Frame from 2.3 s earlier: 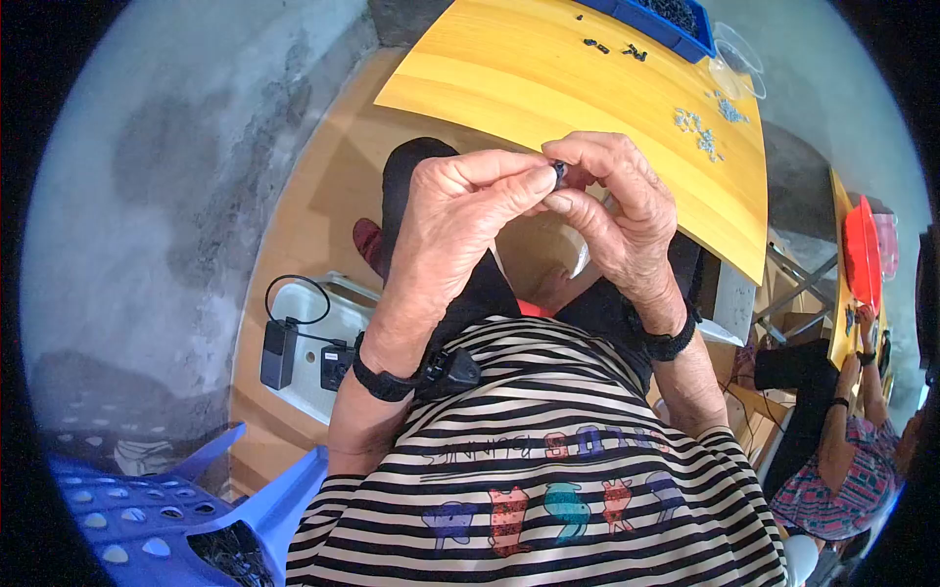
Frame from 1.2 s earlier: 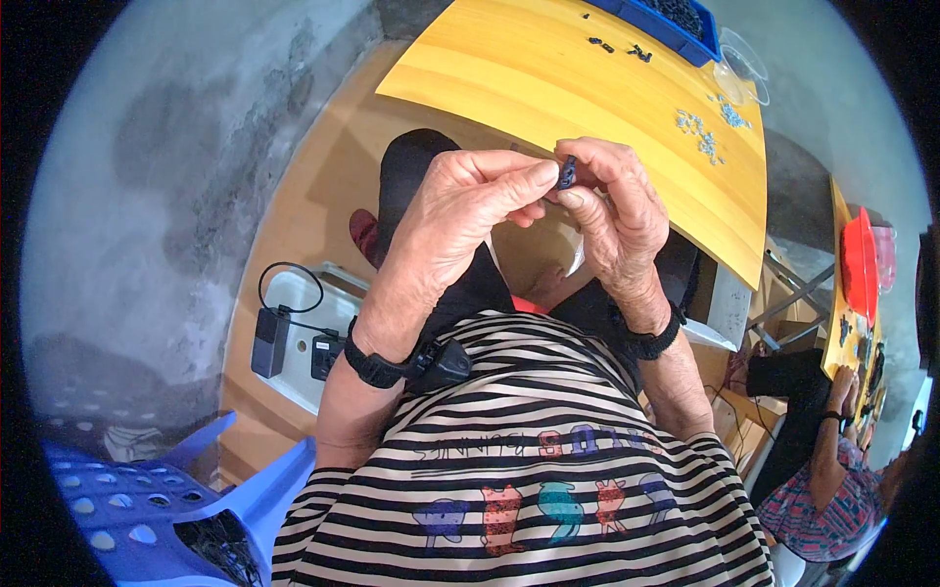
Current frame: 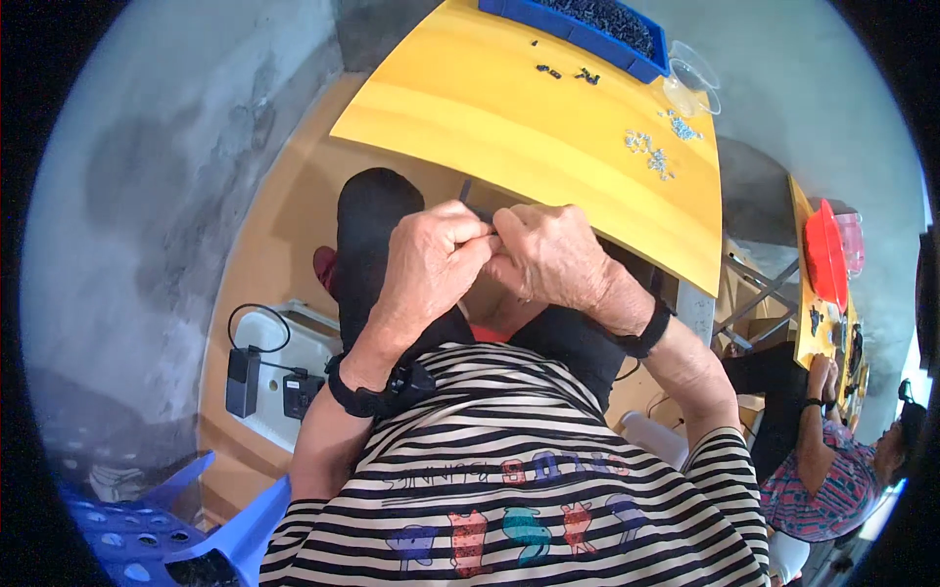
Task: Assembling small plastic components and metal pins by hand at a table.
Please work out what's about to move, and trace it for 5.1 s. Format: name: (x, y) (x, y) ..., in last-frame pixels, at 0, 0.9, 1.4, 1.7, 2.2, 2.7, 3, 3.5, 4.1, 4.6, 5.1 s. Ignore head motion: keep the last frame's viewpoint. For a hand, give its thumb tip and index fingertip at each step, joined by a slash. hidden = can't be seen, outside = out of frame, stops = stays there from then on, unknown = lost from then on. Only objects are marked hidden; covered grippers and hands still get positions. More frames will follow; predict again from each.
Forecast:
small black plastic assembly: hidden hidden hidden hidden hidden hidden hidden hidden (526, 134) (664, 201) (739, 254)
left hand: (491, 242)/(489, 239) (508, 156)/(498, 159) (516, 154)/(503, 155) (519, 152)/(508, 153) (520, 150)/(510, 151) (526, 154)/(513, 154) (520, 155)/(504, 157) (516, 153)/(507, 154) (524, 142)/(516, 143) (527, 132)/(514, 135) (531, 138)/(521, 138)
right hand: (497, 251)/(516, 242) (513, 169)/(533, 165) (506, 163)/(534, 162) (508, 161)/(537, 163) (506, 160)/(539, 164) (510, 155)/(539, 159) (507, 154)/(539, 156) (508, 159)/(539, 158) (515, 149)/(535, 138) (589, 150)/(600, 134) (742, 269)/(744, 258)

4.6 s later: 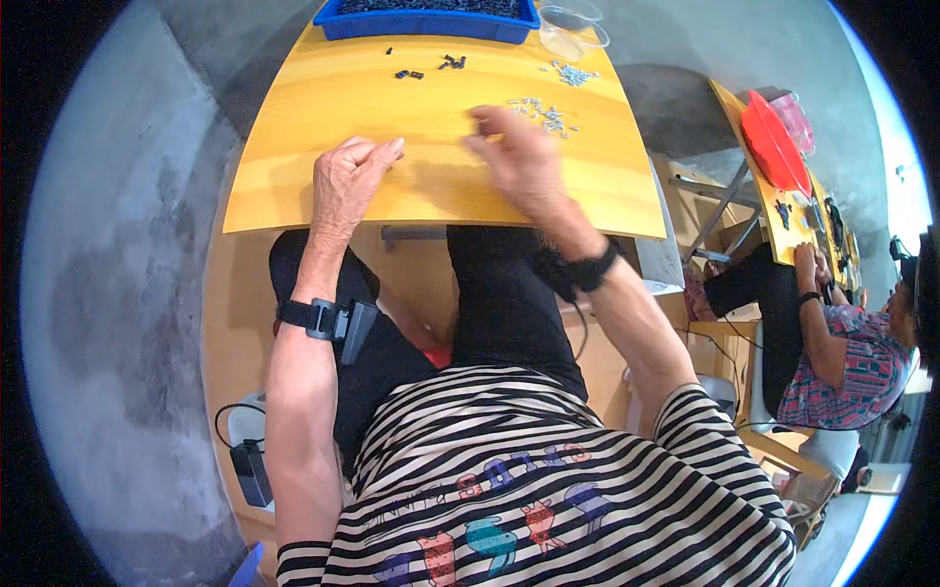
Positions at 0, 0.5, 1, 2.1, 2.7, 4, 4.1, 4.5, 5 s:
small black plastic assembly: (576, 159) (679, 180) hidden hidden hidden hidden hidden hidden hidden
small black plastic housing: (416, 75) (416, 75) (416, 75) (436, 79) hidden (405, 166) (405, 166) stops
left hand: (400, 150)/(392, 156) (407, 154)/(399, 157) (405, 157)/(398, 160) (415, 161)/(408, 166) (397, 156)/(397, 153) (402, 172)/(400, 167) (403, 172)/(400, 168) stops
right hand: (471, 141)/(475, 120) (687, 194)/(687, 182) (544, 70)/(539, 68) (435, 78)/(438, 72) (402, 163)/(405, 154) (544, 124)/(548, 115) (542, 124)/(546, 115) (539, 113)/(543, 113) (535, 129)/(540, 125)

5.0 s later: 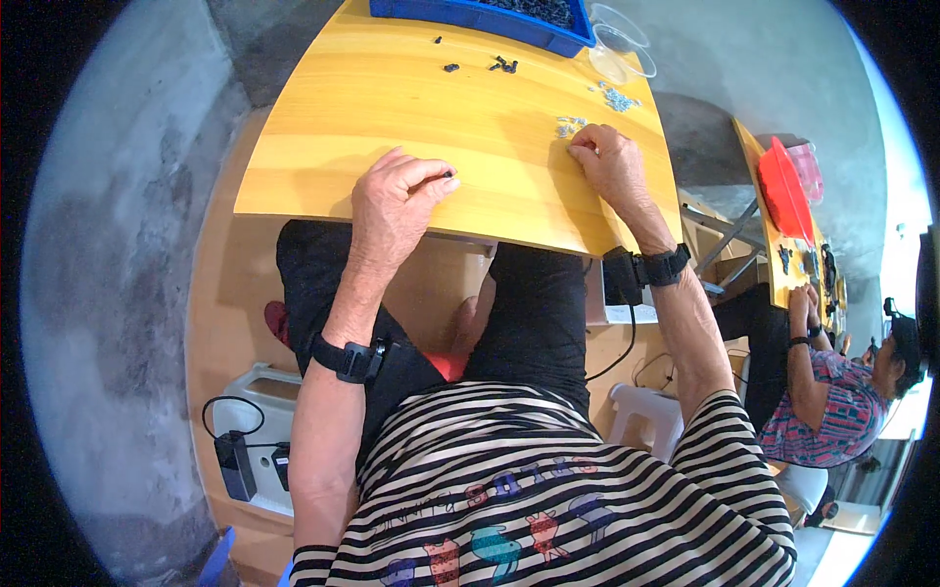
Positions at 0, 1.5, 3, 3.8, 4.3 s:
small black plastic housing: (449, 173) (472, 299) (466, 283) (454, 281) hidden
tiny metal spring: hidden (484, 296) (475, 268) hidden hidden
left hand: (449, 181)/(444, 173) (469, 311)/(466, 284) (472, 304)/(459, 266) (451, 296)/(444, 269) (453, 298)/(456, 278)
right hand: (576, 147)/(580, 144) (491, 290)/(458, 264) (494, 246)/(475, 253) (457, 274)/(456, 263) (470, 303)/(464, 281)

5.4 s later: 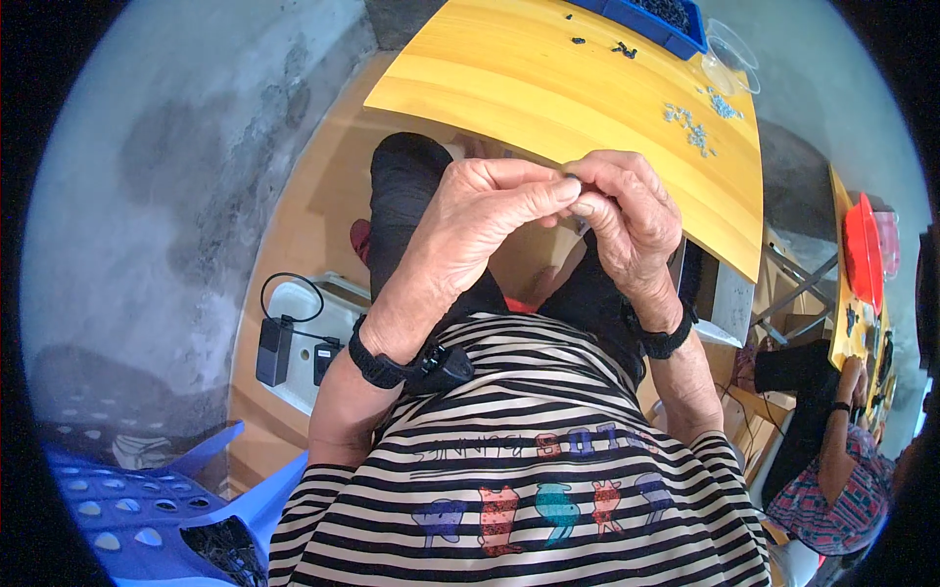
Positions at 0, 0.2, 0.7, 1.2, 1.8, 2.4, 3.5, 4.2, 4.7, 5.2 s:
small black plastic housing: (570, 176) (549, 159) (503, 124) (510, 174) (492, 185) (465, 157) (515, 175) (524, 179) stops
small black plastic plunger: (568, 16) (568, 16) (568, 16) (568, 16) (556, 15) (540, 14) (516, 158) (521, 163) (515, 175) (536, 162)
left hand: (561, 185)/(571, 194) (553, 202)/(560, 207) (509, 137)/(516, 132) (506, 182)/(511, 179) (490, 194)/(493, 189) (467, 165)/(470, 159) (516, 187)/(517, 173) (525, 193)/(523, 184) (525, 196)/(524, 195) (528, 195)/(529, 191)
right hand: (563, 203)/(576, 168) (558, 211)/(571, 179) (566, 84)/(568, 62) (587, 21)/(581, 13) (581, 26)/(582, 24) (551, 5)/(555, 27) (533, 137)/(513, 151) (537, 144)/(520, 155) (525, 156)/(522, 163) (542, 150)/(539, 152)

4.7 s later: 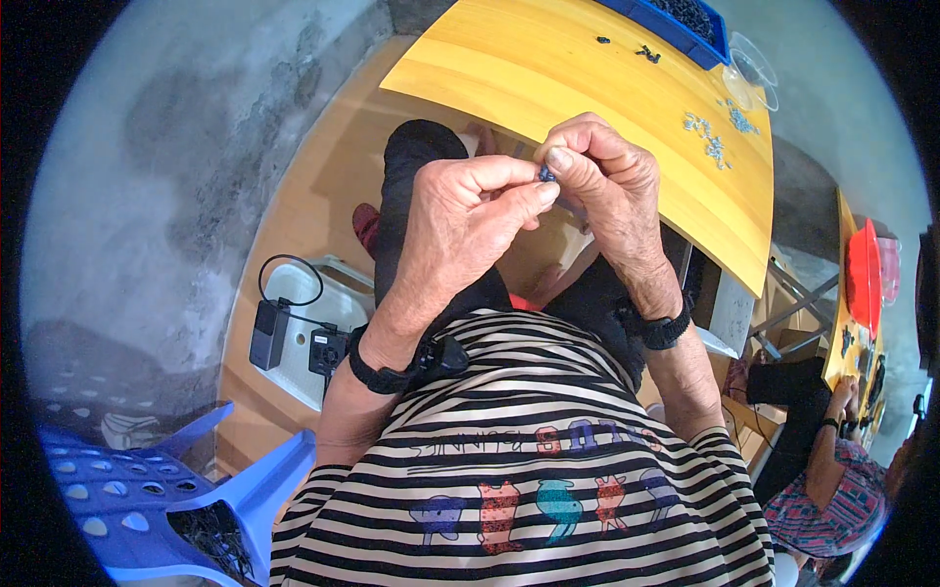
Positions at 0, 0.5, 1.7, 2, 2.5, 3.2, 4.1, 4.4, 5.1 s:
small black plastic housing: (546, 178) (552, 177) (551, 185) (547, 183) (539, 177) (549, 176) (560, 179) stops
small black plastic plunger: (543, 169) (566, 158) hidden hidden hidden hidden (565, 171) stops
right hand: (553, 151)/(549, 157) (572, 145)/(567, 148) (555, 174)/(562, 165) (545, 175)/(553, 166) (542, 170)/(542, 159) (538, 203)/(549, 160) (580, 179)/(567, 152) (574, 181)/(569, 172) (570, 171)/(562, 174)

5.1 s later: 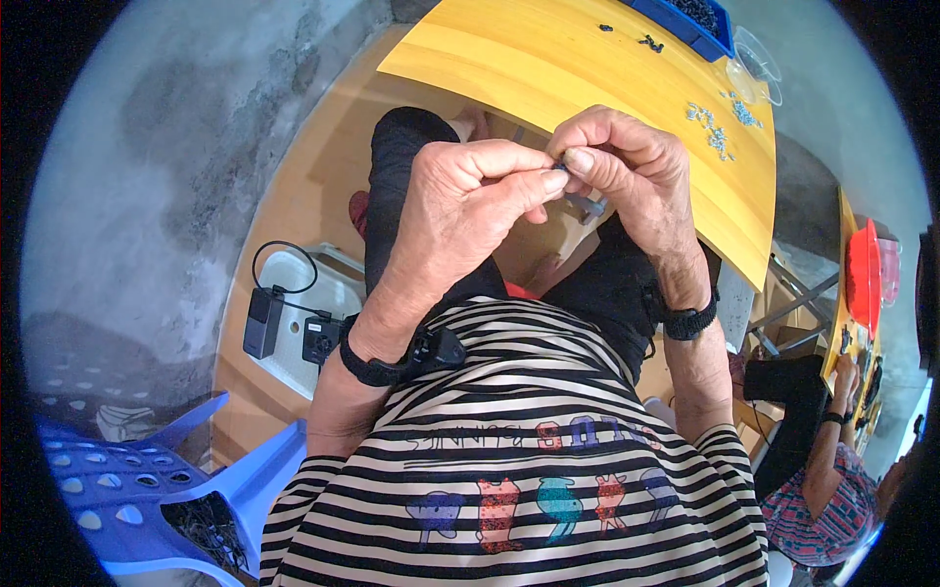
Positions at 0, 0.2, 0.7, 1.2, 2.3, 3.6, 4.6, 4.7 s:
left hand: (556, 181)/(559, 177) (562, 178)/(566, 179) (560, 182)/(568, 182) (559, 180)/(567, 180) (559, 191)/(561, 183) (543, 170)/(555, 173) (528, 186)/(524, 185) (527, 186)/(521, 186)
right hand: (570, 154)/(561, 157) (571, 152)/(559, 153) (580, 148)/(558, 151) (574, 146)/(556, 149) (572, 151)/(557, 158) (552, 204)/(555, 149) (541, 198)/(554, 190) (536, 197)/(553, 189)

